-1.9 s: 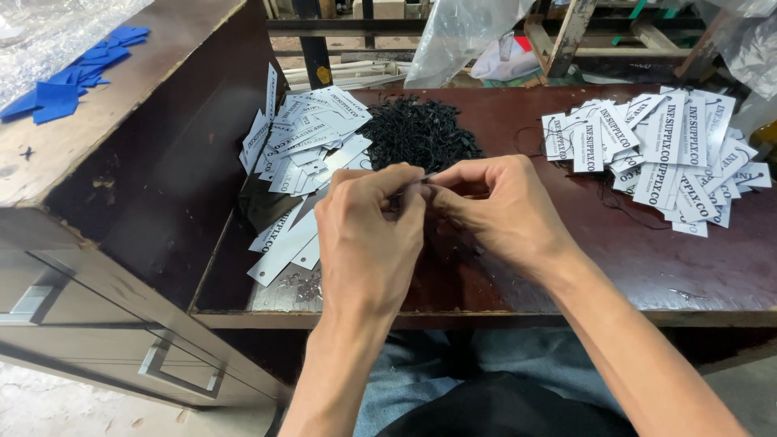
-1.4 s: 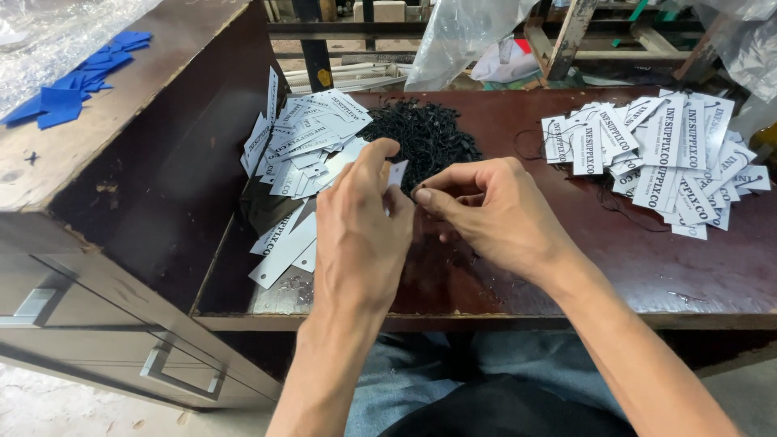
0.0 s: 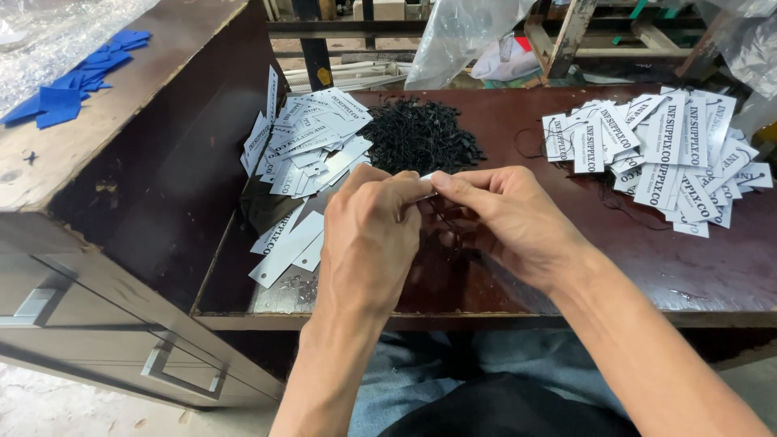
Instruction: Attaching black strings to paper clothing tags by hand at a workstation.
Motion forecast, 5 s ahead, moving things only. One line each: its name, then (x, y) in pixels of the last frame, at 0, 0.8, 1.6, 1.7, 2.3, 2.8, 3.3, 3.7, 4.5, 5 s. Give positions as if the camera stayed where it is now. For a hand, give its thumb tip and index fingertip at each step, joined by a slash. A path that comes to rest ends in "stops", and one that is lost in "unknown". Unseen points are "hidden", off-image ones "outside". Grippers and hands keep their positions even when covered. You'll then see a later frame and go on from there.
white printed paper tag: (424, 181) (416, 202) (428, 220) (428, 208) (391, 176) (362, 168) (400, 177) (436, 165) (613, 132) (613, 132)
black tag string: (439, 214) (452, 215) (430, 175) (421, 178) (410, 170) (368, 166) (387, 171) (424, 149) hidden hidden
left hand: (411, 208)/(436, 185) (435, 209)/(429, 182) (417, 193)/(413, 191) (412, 178)/(407, 190) (362, 164)/(363, 173) (334, 159)/(334, 171) (370, 162)/(371, 170) (397, 164)/(396, 163) (391, 182)/(395, 181) (362, 203)/(368, 198)
right hand: (434, 178)/(420, 196) (438, 186)/(433, 200) (437, 167)/(435, 162) (445, 167)/(439, 175) (487, 173)/(479, 171) (498, 179)/(489, 179) (447, 200)/(443, 187) (468, 205)/(458, 199) (631, 126)/(635, 137) (465, 183)/(471, 176)

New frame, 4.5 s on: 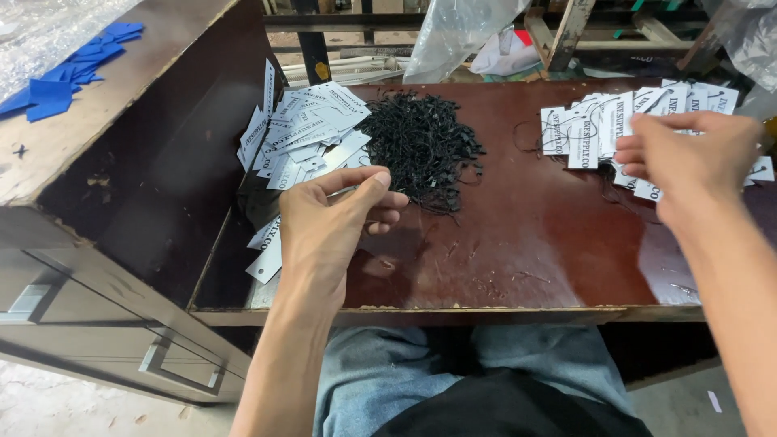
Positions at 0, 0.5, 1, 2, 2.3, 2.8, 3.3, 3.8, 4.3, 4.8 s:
black tag string: hidden hidden hidden hidden hidden (411, 195) (416, 193) (360, 189) (401, 191) (399, 192)
left hand: (388, 175)/(392, 174) (359, 196)/(365, 191) (384, 193)/(392, 186) (409, 171)/(426, 185) (423, 178)/(414, 177) (401, 170)/(389, 153) (404, 161)/(398, 144) (354, 142)/(339, 133) (385, 168)/(389, 150) (347, 169)/(356, 159)
right hand: (631, 119)/(636, 129) (463, 177)/(469, 170) (455, 164)/(444, 158) (417, 174)/(407, 166) (401, 198)/(399, 186) (418, 219)/(422, 217) (426, 223)/(425, 224) (472, 176)/(463, 166) (397, 182)/(387, 223) (443, 203)/(431, 208)

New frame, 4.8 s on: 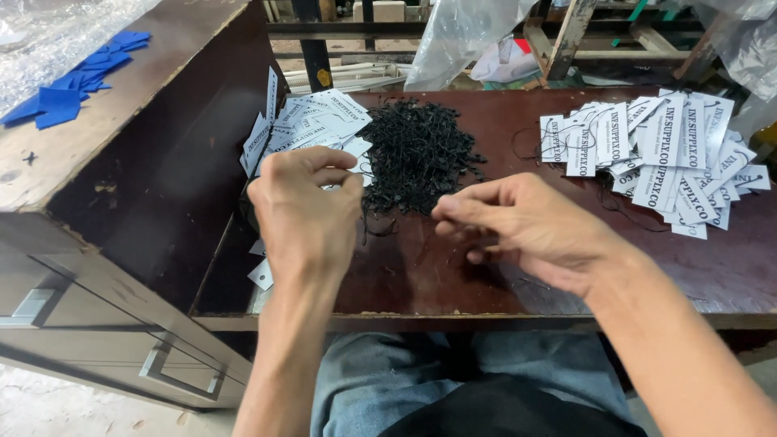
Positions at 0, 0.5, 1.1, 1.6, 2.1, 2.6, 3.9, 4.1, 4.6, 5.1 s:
black tag string: (401, 200) (498, 160) (467, 199) (465, 197) (465, 197) (449, 202) (434, 204) (439, 210) stops
left hand: (350, 177)/(359, 167) (357, 173)/(354, 174) (330, 192)/(321, 194) (335, 200)/(329, 213) (315, 188)/(299, 175) (318, 200)/(313, 225) (410, 183)/(417, 154) (411, 192)/(428, 149) (435, 189)/(417, 158) (433, 193)/(420, 168)
right hand: (444, 211)/(432, 216) (503, 147)/(502, 139) (478, 173)/(469, 159) (477, 175)/(466, 167) (476, 173)/(467, 167) (458, 190)/(452, 181) (409, 178)/(407, 167) (418, 176)/(415, 159) (429, 176)/(437, 144) (425, 182)/(445, 149)

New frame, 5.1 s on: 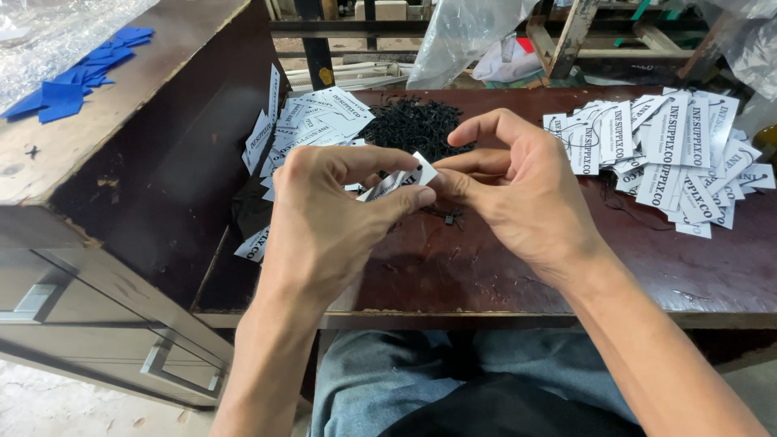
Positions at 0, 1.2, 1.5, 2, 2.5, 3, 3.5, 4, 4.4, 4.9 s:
white printed paper tag: (401, 181) (400, 228) (410, 235) (437, 228) (421, 210) (395, 181) (374, 161) (371, 148) (407, 161) (502, 116)
black tag string: (443, 208) (448, 216) (439, 203) (425, 182) (421, 168) (418, 157) (410, 153) (344, 140) (374, 145) hidden
left hand: (436, 188)/(423, 163) (418, 196)/(409, 205) (422, 205)/(414, 218) (429, 189)/(428, 206) (406, 175)/(406, 192) (372, 163)/(372, 170) (345, 152)/(345, 166) (343, 143)/(336, 157) (375, 146)/(368, 161) (380, 159)/(376, 159)
right hand: (428, 178)/(449, 145) (419, 191)/(415, 180) (419, 191)/(418, 196) (429, 173)/(427, 182) (442, 170)/(441, 152) (468, 159)/(467, 150) (489, 161)/(489, 149) (483, 186)/(479, 185) (449, 187)/(446, 196) (530, 156)/(518, 152)

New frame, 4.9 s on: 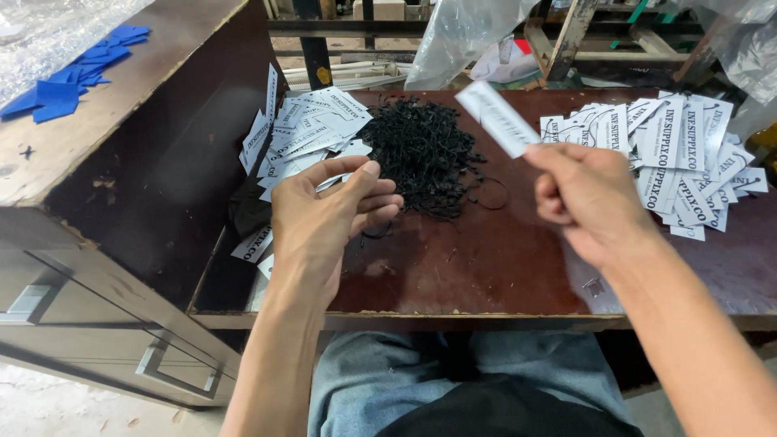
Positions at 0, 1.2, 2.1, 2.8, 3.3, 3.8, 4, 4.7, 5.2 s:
white printed paper tag: (499, 120) (613, 150) stops
black tag string: hidden hidden hidden (411, 203) (432, 202) (446, 188) (449, 192) (493, 184) (492, 186)
left hand: (377, 162)/(374, 162) (334, 220)/(325, 201) (324, 210)/(310, 197) (400, 189)/(410, 211) (440, 219)/(438, 211) (441, 227)/(446, 220) (430, 237)/(437, 232) (309, 188)/(298, 177) (300, 205)/(266, 158)
right hand: (526, 159)/(515, 155) (478, 164)/(480, 169) (446, 188)/(448, 191) (411, 186)/(417, 177) (416, 173)/(425, 164) (450, 143)/(465, 136) (469, 140)/(478, 134) (502, 159)/(506, 150) (500, 162)/(504, 152)

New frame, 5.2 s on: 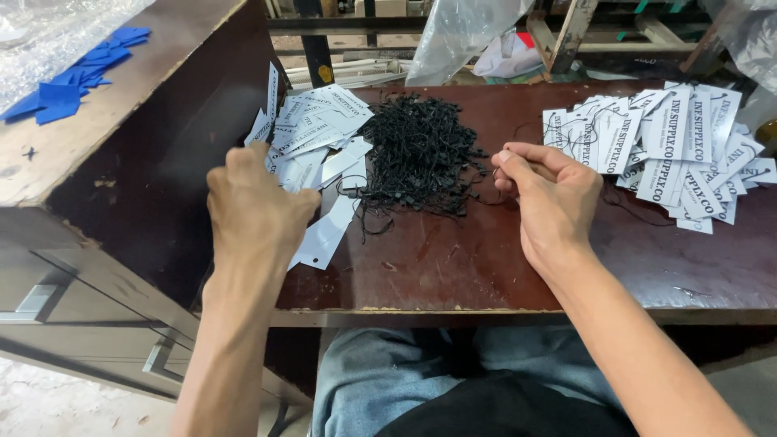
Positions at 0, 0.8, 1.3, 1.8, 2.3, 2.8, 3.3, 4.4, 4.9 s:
white printed paper tag: hidden (368, 205) (407, 218) (401, 216) (409, 220) (412, 225) (416, 233) (436, 207) (425, 181)
black tag string: (493, 180) (429, 194) (435, 209) (436, 205) (440, 210) hidden hidden (417, 171) (415, 158)
left hand: (299, 202)/(265, 155) (366, 236)/(310, 161) (411, 189)/(389, 162) (410, 173)/(409, 156) (416, 172)/(413, 167) (413, 189)/(414, 172) (417, 188)/(419, 178) (406, 175)/(413, 174) (385, 163)/(388, 161)
right hand: (501, 155)/(505, 144) (425, 182)/(425, 172) (419, 183)/(417, 185) (431, 183)/(432, 164) (423, 186)/(415, 185) (417, 183)/(410, 182) (414, 174)/(414, 188) (431, 167)/(417, 165) (447, 155)/(437, 153)

